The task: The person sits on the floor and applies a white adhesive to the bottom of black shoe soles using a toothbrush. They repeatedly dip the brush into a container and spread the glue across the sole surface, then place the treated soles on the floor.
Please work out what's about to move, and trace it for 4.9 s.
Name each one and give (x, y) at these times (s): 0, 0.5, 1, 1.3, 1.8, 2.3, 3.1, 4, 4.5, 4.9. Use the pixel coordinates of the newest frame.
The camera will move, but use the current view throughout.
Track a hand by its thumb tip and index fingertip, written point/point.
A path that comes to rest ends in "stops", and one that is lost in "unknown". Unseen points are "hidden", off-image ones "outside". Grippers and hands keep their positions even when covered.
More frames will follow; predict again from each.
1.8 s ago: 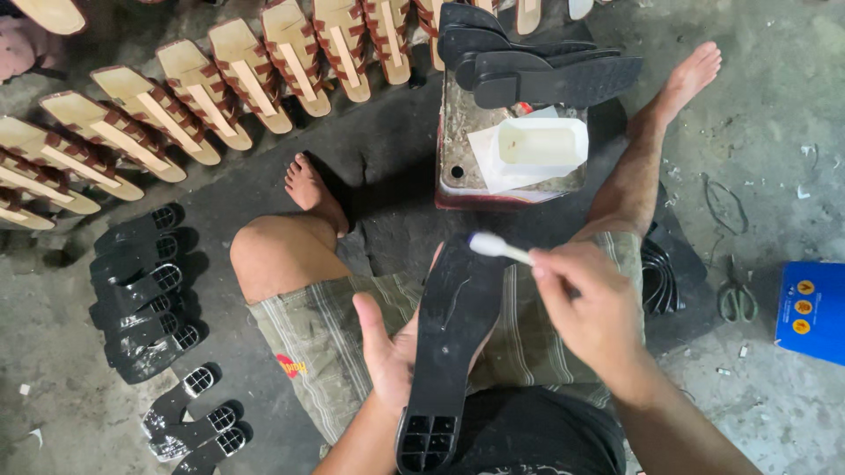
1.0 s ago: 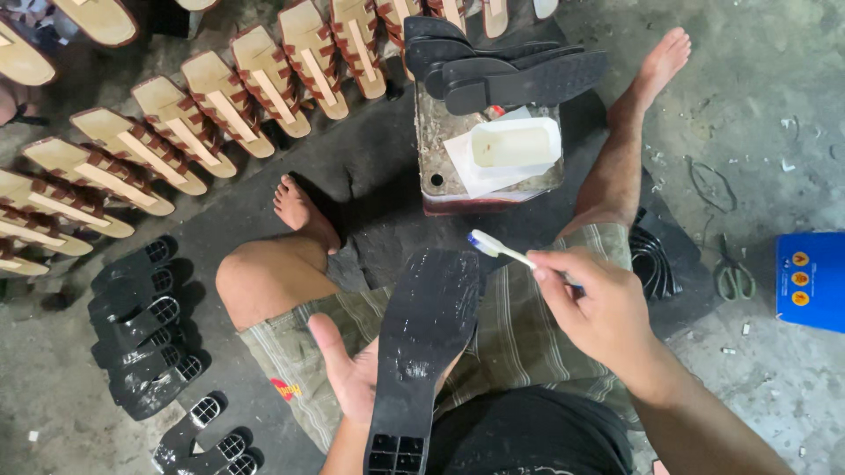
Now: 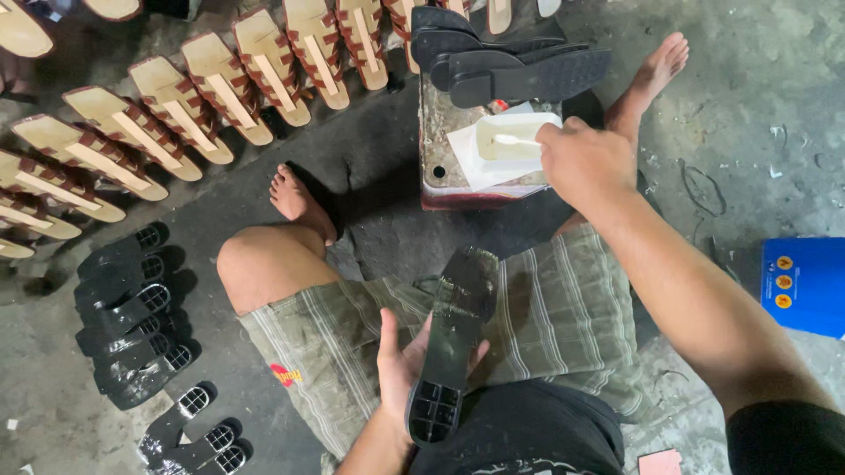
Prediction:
white and blue toothbrush: (526, 141) (498, 274) (468, 299) (454, 307) (488, 243) (540, 329) (550, 165) (497, 301) (487, 298) (466, 284)
black shoe sole: (452, 343) (428, 300) (443, 317) (425, 303) (439, 312) (413, 261) (384, 252) (317, 284) (358, 410) (395, 408)
left hand: (377, 315)/(451, 303) (326, 304)/(433, 264) (326, 321)/(433, 265) (312, 330)/(414, 256) (313, 323)/(429, 257) (354, 308)/(421, 248) (398, 318)/(406, 278) (412, 359)/(391, 279) (430, 324)/(391, 322) (431, 332)/(419, 341)
right hand: (549, 146)/(549, 144) (519, 274)/(512, 261) (488, 310)/(483, 295) (483, 313)/(481, 302) (509, 273)/(507, 258) (488, 362)/(484, 327) (571, 174)/(568, 167) (518, 307)/(518, 294) (507, 315)/(506, 301) (486, 309)/(481, 291)

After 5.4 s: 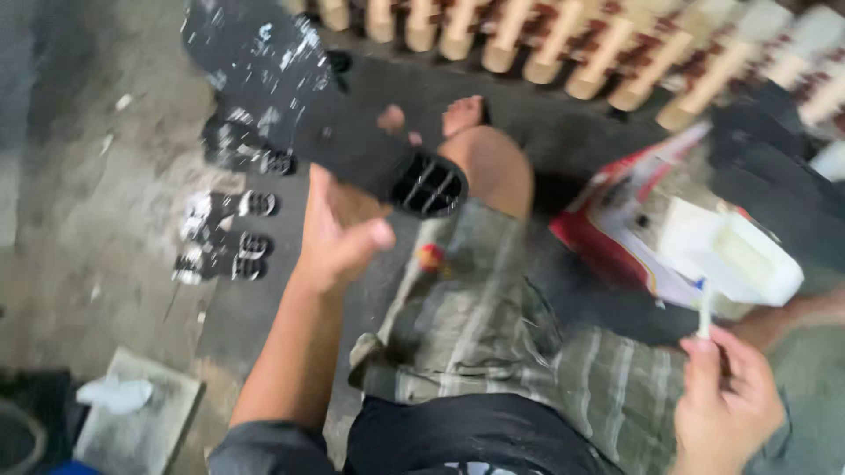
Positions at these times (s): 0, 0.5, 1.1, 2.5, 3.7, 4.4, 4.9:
white and blue toothbrush: (705, 317) hidden hidden outside (783, 342) (715, 324) (715, 334)
black shoe sole: (317, 119) (297, 310) (243, 300) stops
black shoe sole: (779, 205) hidden hidden outside (555, 349) (587, 379) (582, 370)
left hand: (381, 237)/(352, 142) (267, 308)/(285, 297) (326, 290)/(313, 295) (633, 351)/(641, 322) (546, 257)/(617, 295) (580, 278)/(656, 307) (563, 268)/(648, 305)
right hand: (704, 345)/(708, 342) (652, 252)/(658, 253) (643, 250)/(651, 254) outside (795, 369)/(791, 352) (724, 358)/(735, 344) (721, 363)/(732, 350)

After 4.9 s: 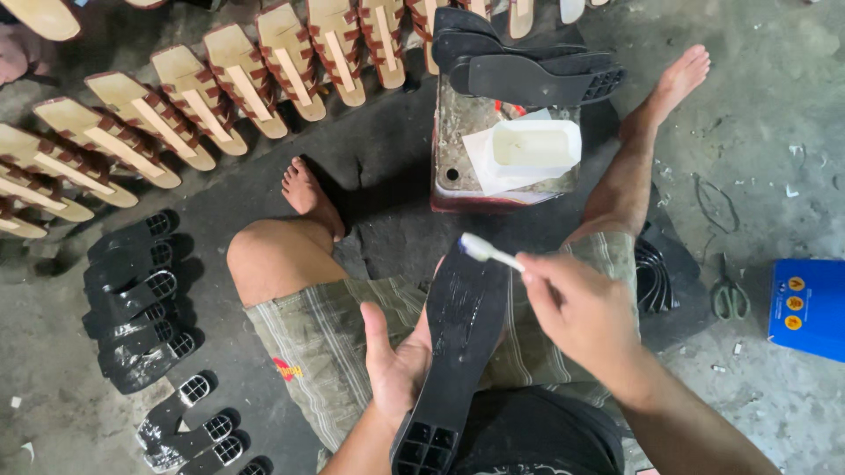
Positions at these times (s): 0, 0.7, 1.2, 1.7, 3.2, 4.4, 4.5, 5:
white and blue toothbrush: (506, 259) (520, 254) (513, 319) (557, 156) (480, 367) (556, 155) (549, 150) (532, 293)
black shoe sole: (453, 359) (440, 354) (426, 344) (436, 325) (435, 301) (428, 265) (427, 261) (409, 239)
left hand: (357, 304)/(452, 272) (340, 307)/(444, 284) (355, 292)/(436, 278) (352, 300)/(442, 274) (324, 333)/(430, 254) (430, 308)/(450, 290) (434, 310)/(450, 290) (427, 324)/(434, 286)
right hand: (527, 276)/(524, 262) (548, 271)/(546, 254) (545, 323)/(540, 310) (587, 174)/(588, 169) (505, 363)/(499, 347) (573, 167)/(572, 159) (572, 152)/(570, 145) (546, 302)/(539, 288)

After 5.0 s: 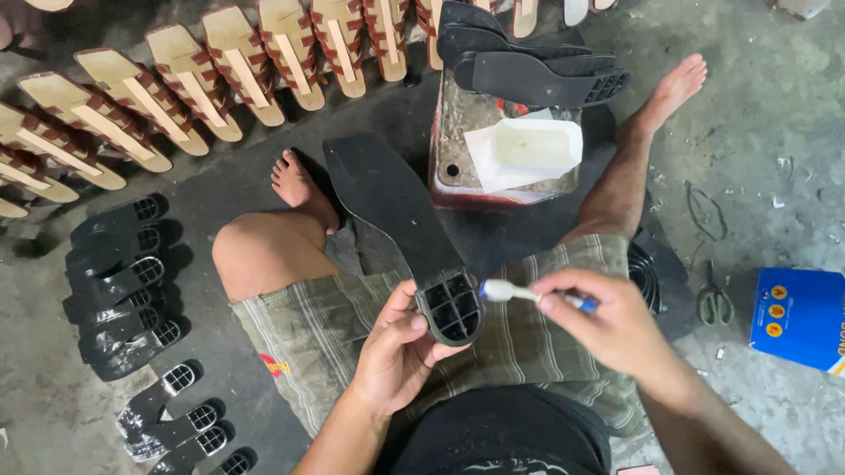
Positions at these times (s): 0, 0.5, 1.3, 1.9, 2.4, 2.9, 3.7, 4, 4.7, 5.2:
white and blue toothbrush: (528, 294) (512, 328) (475, 358) (532, 215) hidden hidden (511, 47) (623, 17) (598, 148) (623, 179)
black shoe sole: (407, 237) (349, 254) (395, 383) (146, 324) outside outside hidden hidden hidden hidden
black shoe sole: (549, 82) (549, 82) (549, 82) (549, 82) hidden hidden (605, 75) (591, 67) (467, 326) (459, 342)
left hand: (422, 324)/(429, 286) (413, 349)/(408, 270) (443, 314)/(415, 305) (274, 321)/(267, 278) outside/(239, 461) (275, 426)/(291, 416) (330, 327)/(274, 299) (334, 324)/(258, 301) (443, 271)/(515, 271) (395, 285)/(476, 271)
right hand: (543, 304)/(535, 290) (537, 325)/(536, 311) (497, 342)/(496, 329) (550, 238)/(552, 230) (503, 191)/(509, 186) unknown

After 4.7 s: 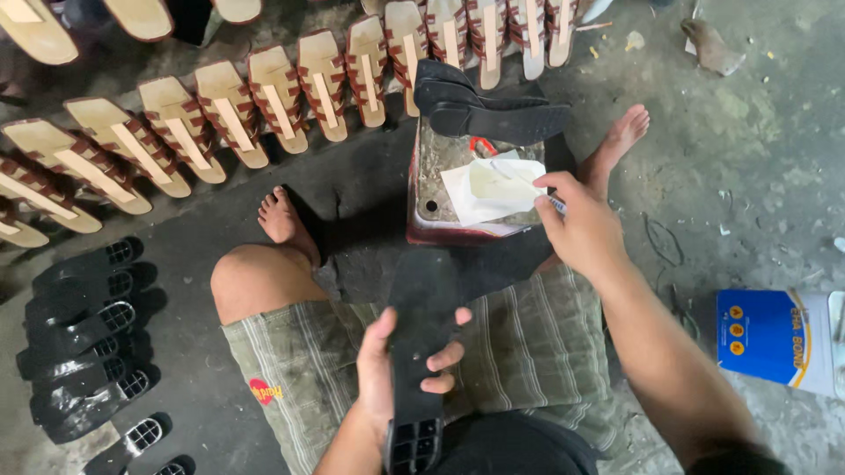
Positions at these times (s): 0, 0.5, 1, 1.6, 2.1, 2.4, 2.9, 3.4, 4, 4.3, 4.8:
white and blue toothbrush: (531, 187) (556, 214) (468, 297) (463, 333) (472, 340) (498, 285) (501, 285) (537, 196) (465, 344) (471, 292) (465, 347)
black shoe sole: (420, 356) (414, 373) (436, 379) (420, 377) (406, 378) (415, 389) (417, 371) (422, 354) (435, 336) (450, 347) (441, 330)
left hand: (394, 303)/(462, 300) (349, 319)/(429, 302) (344, 330)/(422, 281) (319, 331)/(414, 288) (302, 340)/(411, 308) (309, 348)/(425, 319) (337, 315)/(425, 301) (338, 324)/(426, 305) (317, 328)/(421, 275) (334, 339)/(434, 284) (320, 332)/(416, 267)
right hand: (534, 204)/(540, 186) (570, 214)/(569, 211) (485, 311)/(481, 298) (484, 335)/(480, 320) (496, 329)/(492, 315) (517, 293)/(515, 276) (523, 293)/(521, 283) (557, 203)/(559, 198) (483, 344)/(481, 330) (492, 313)/(492, 300) (487, 348)/(483, 331)

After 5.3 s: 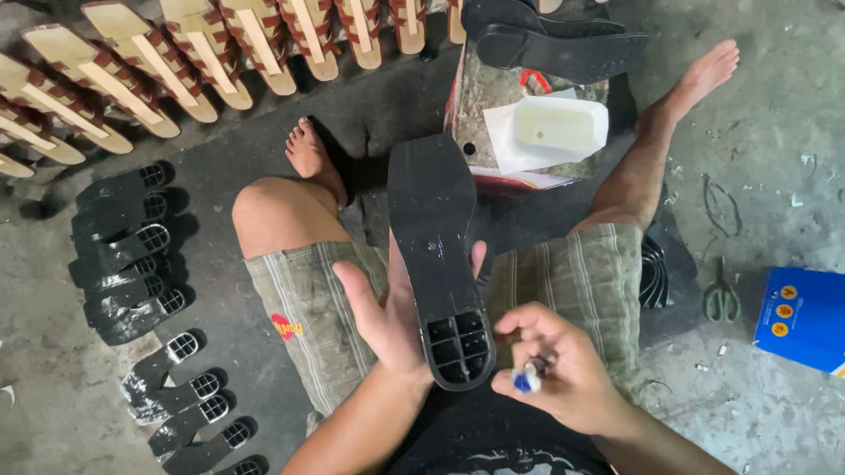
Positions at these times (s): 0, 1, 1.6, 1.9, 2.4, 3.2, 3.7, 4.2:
white and blue toothbrush: (532, 373) (591, 179) (531, 299) (529, 273) (502, 339) (622, 230) hidden hidden
black shoe sole: (440, 261) (419, 234) (383, 222) (357, 272) (405, 356) (40, 347) (233, 389) (173, 391)
left hand: (331, 268)/(417, 199) (429, 297)/(434, 258) (422, 317)/(421, 245) (451, 337)/(443, 266) (431, 301)/(420, 284) (88, 384)/(81, 311) (218, 391)/(246, 357) (214, 344)/(230, 340)
right hand: (500, 378)/(503, 336) (608, 190)/(606, 183) (555, 298)/(555, 286) (557, 280)/(562, 268) (524, 331)/(525, 318) (604, 212)/(618, 200) unknown

